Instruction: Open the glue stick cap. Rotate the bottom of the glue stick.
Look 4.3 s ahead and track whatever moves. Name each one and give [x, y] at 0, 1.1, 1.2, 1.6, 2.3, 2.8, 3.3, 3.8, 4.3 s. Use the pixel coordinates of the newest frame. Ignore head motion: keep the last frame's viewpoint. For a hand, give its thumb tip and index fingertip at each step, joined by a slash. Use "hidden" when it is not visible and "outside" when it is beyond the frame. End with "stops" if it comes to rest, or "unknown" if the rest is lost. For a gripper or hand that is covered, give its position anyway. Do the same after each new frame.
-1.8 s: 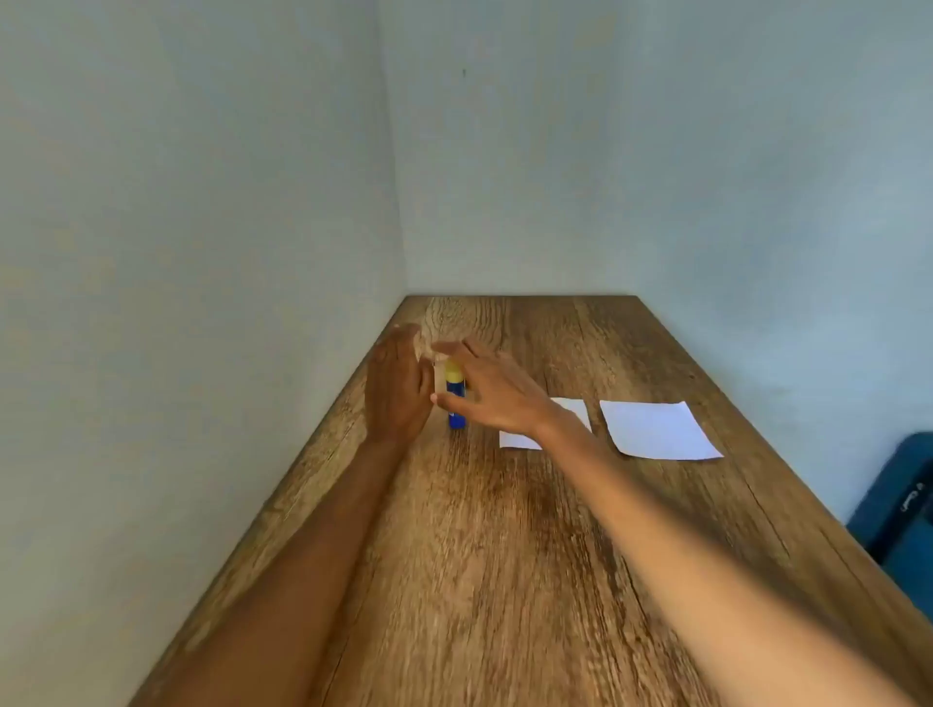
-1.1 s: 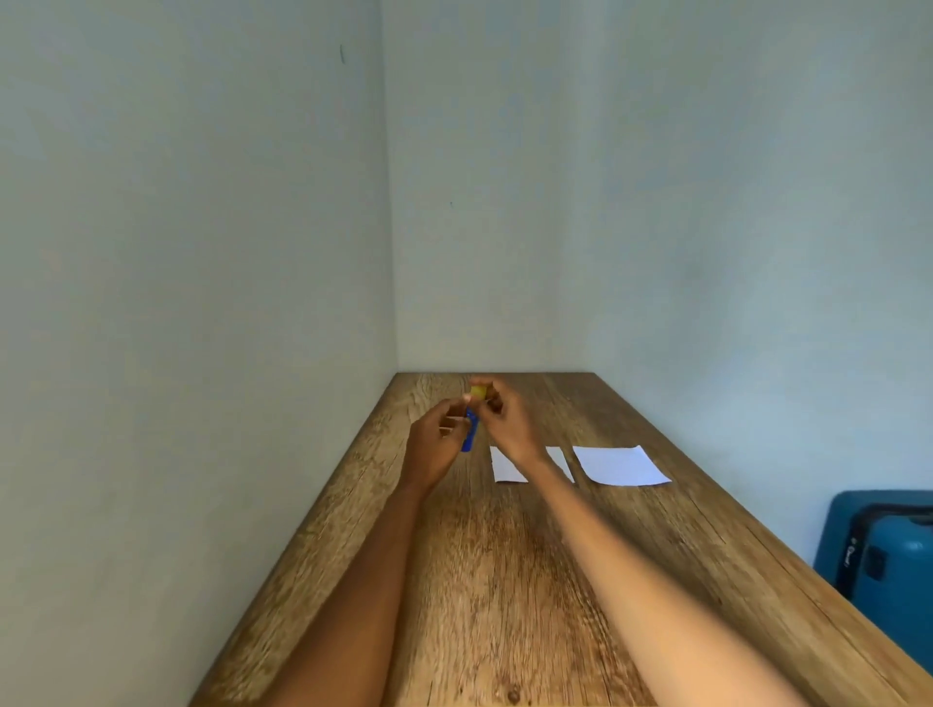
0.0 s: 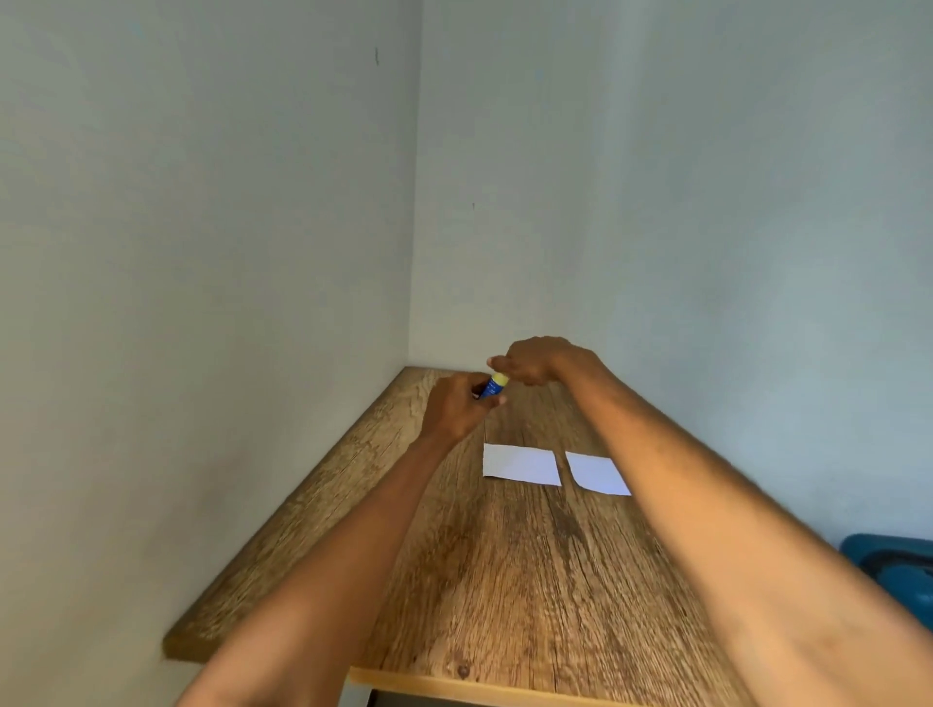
blue glue stick: [490, 391] [410, 392] [408, 391] [416, 386] [486, 335] [493, 344] [496, 338] [511, 344] [521, 344]
yellow glue stick cap: [501, 379] [428, 416] [428, 422] [430, 434] [433, 432] hidden hidden hidden hidden
left hand: [506, 394]/[498, 389] [417, 388]/[413, 379] [415, 388]/[409, 378] [423, 384]/[417, 374] [497, 330]/[493, 322] [502, 337]/[500, 330] [504, 335]/[504, 326] [516, 342]/[518, 329] [525, 343]/[527, 328]
right hand: [488, 356]/[519, 380] [425, 422]/[434, 412] [425, 429]/[434, 411] [433, 436]/[435, 396] [494, 355]/[480, 353] [507, 348]/[481, 361] [511, 345]/[484, 348] [521, 349]/[495, 348] [525, 348]/[502, 348]

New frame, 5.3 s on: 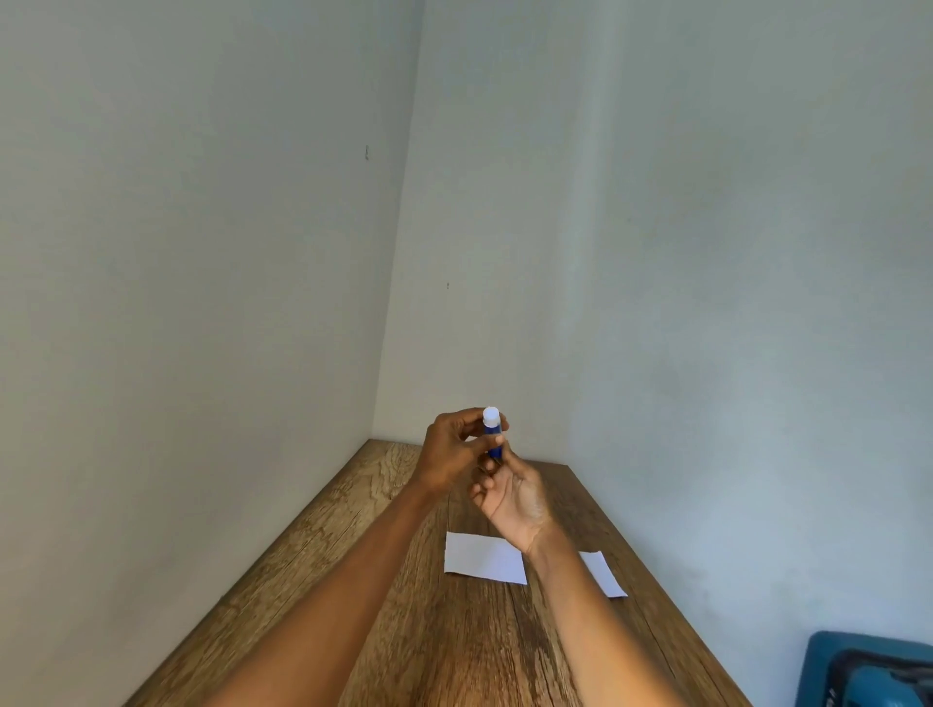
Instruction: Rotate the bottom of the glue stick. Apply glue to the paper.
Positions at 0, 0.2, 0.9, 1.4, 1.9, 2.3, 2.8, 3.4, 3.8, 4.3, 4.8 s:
blue glue stick: [493, 433] [499, 435] [487, 430] [494, 433] [492, 426] [487, 426] [487, 433] [503, 444] [502, 453] [529, 468] [500, 484]
left hand: [500, 437]/[505, 427] [507, 440]/[510, 426] [492, 431]/[493, 419] [500, 432]/[501, 423] [500, 425]/[498, 415] [494, 424]/[493, 416] [497, 434]/[495, 424] [511, 447]/[514, 438] [501, 464]/[500, 447] [485, 555]/[480, 544] [424, 554]/[432, 554]
right hand: [502, 442]/[480, 440] [504, 431]/[496, 465] [499, 437]/[481, 450] [507, 431]/[495, 471] [514, 435]/[483, 448] [509, 436]/[481, 454] [503, 439]/[481, 458] [517, 445]/[520, 487] [519, 456]/[506, 456] [550, 470]/[543, 472] [508, 469]/[509, 468]

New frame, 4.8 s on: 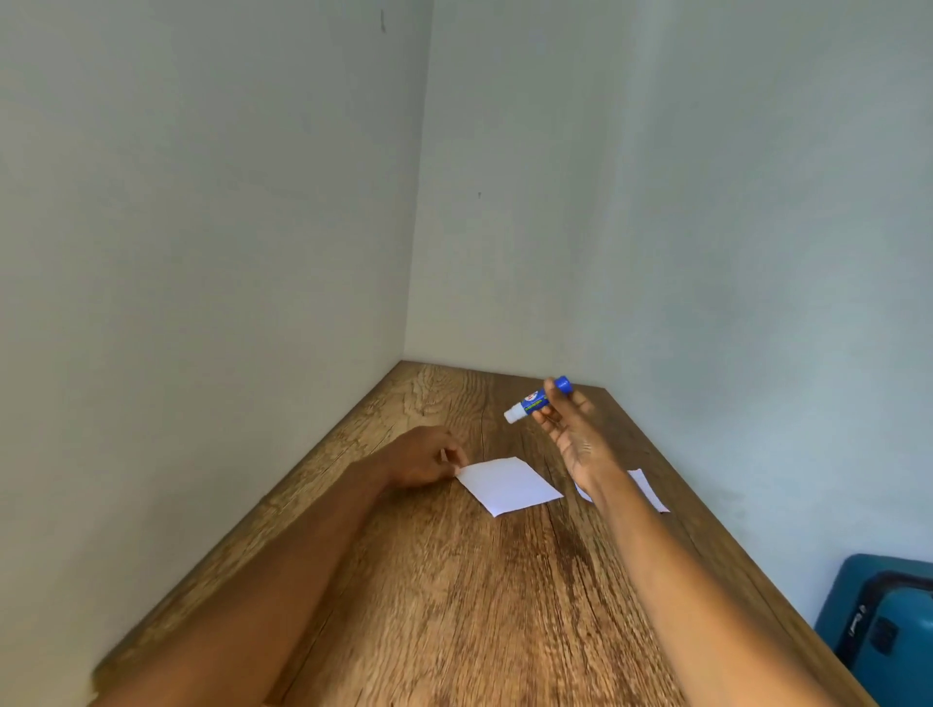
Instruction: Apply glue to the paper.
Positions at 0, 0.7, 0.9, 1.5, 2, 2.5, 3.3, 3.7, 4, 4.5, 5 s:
blue glue stick: [536, 399] [474, 437] [472, 441] [499, 436] [551, 411] [536, 421] [521, 430] [539, 444] [557, 454] [568, 399] [547, 421]
left hand: [457, 466]/[465, 467] [432, 466]/[461, 471] [432, 467]/[460, 472] [438, 465]/[460, 475] [449, 459]/[452, 471] [498, 474]/[503, 454] [493, 479]/[498, 459] [495, 482]/[497, 462] [493, 484]/[493, 465] [493, 466]/[495, 455] [524, 494]/[510, 469]
right hand: [546, 384]/[546, 383] [463, 421]/[473, 420] [461, 424]/[472, 427] [488, 421]/[498, 422] [554, 395]/[555, 407] [527, 405]/[535, 409] [512, 415]/[520, 416] [529, 426]/[537, 426] [546, 437]/[554, 437] [575, 381]/[579, 387] [534, 406]/[546, 411]

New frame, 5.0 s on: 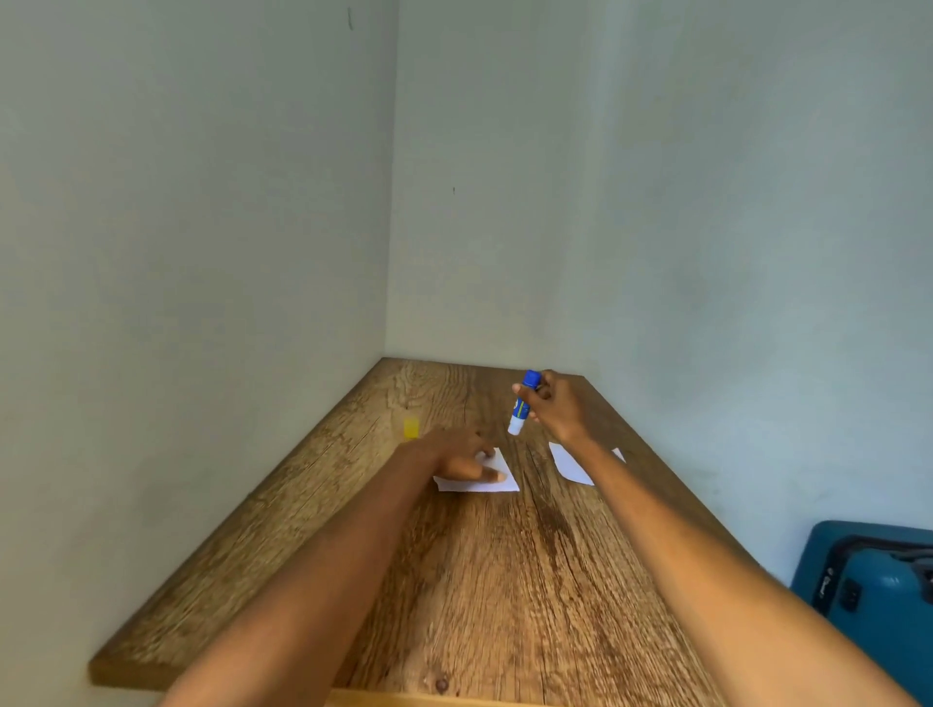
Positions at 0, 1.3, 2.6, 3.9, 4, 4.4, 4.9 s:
blue glue stick: [525, 402] [508, 430] [514, 409] [513, 415] [511, 415] [511, 414] [503, 418]
white paper sheet: [478, 471] [477, 469] [456, 479] [479, 465] stops
left hand: [505, 473]/[492, 451] [495, 476]/[482, 450] [445, 488]/[477, 468] [485, 469]/[484, 438] stops
right hand: [512, 389]/[523, 392] [495, 412]/[508, 420] [504, 384]/[514, 391] [501, 397]/[513, 408] [500, 397]/[511, 407] stops

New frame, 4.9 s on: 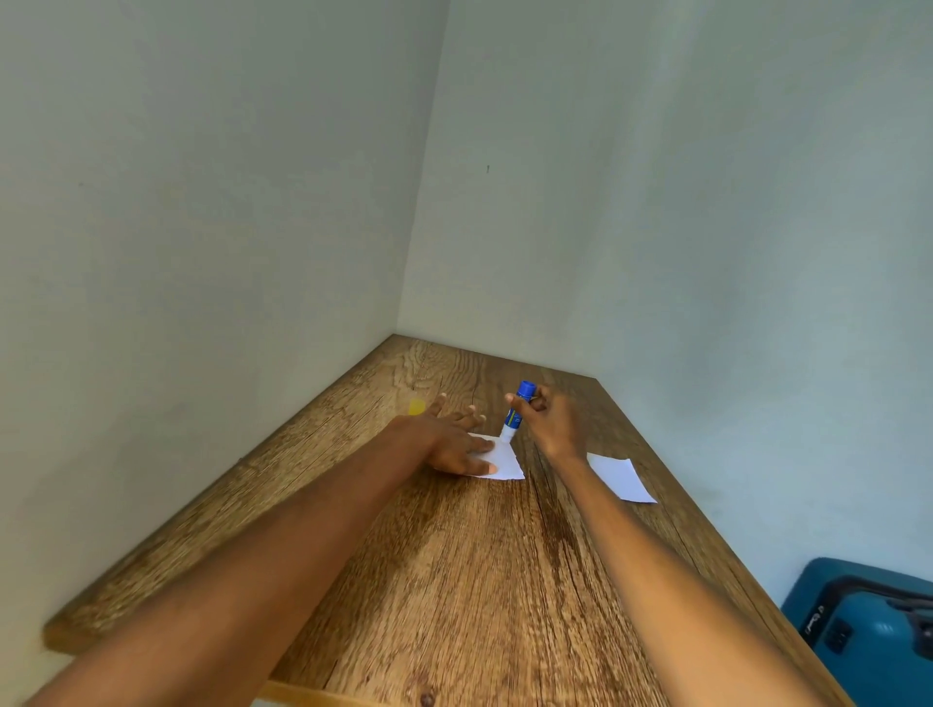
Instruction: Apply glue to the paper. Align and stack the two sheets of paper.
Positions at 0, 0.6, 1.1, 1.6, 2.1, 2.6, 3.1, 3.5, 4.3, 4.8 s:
blue glue stick: [516, 413] [519, 437] [511, 394] [491, 384] [479, 372] [480, 384] [478, 392] stops
white paper sheet: [488, 456] [491, 460] [479, 457] [466, 464] stops
white paper sheet: [618, 478] [618, 478] [618, 478] [618, 478] [618, 478] [618, 478] [618, 478] [618, 478] [605, 455] [496, 421]
left hand: [491, 465]/[490, 435] [488, 465]/[484, 436] [481, 454]/[471, 454] [485, 432]/[455, 449] [469, 366]/[482, 381] [461, 358]/[477, 377] [461, 361]/[463, 373] [544, 419]/[552, 412] [562, 427]/[561, 413] [463, 380]/[458, 379]
right hand: [507, 392]/[520, 401] [505, 410]/[520, 423] [513, 384]/[523, 389] [495, 393]/[499, 380] [480, 388]/[483, 376] [469, 401]/[469, 388] [467, 408]/[477, 386] [594, 423]/[606, 405] [618, 419]/[617, 421] [523, 403]/[531, 403]

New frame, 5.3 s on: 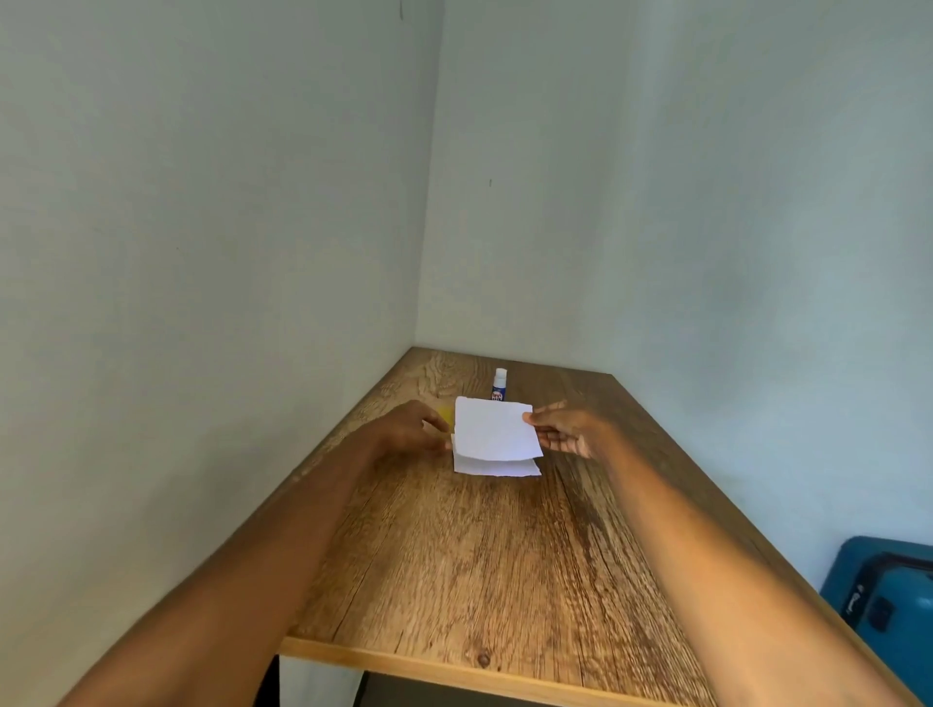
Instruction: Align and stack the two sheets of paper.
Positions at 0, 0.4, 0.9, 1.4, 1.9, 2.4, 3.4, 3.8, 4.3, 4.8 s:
white paper sheet: [496, 429] [501, 440] [493, 441] [491, 447] [493, 452] [494, 452] [497, 451] [498, 452] [486, 451] [501, 452]
left hand: [449, 444]/[449, 430] [457, 456]/[450, 431] [458, 452]/[451, 430] [457, 456]/[452, 431] [443, 435]/[449, 422] [463, 457]/[455, 435] [472, 464]/[457, 429] stops
right hand: [521, 422]/[524, 423] [523, 431]/[527, 431] [521, 435]/[526, 437] [518, 437]/[527, 438] [517, 438]/[523, 439] [516, 440]/[525, 437] [481, 449]/[520, 441] [533, 454]/[563, 448] [473, 436]/[471, 428] [524, 421]/[536, 428]

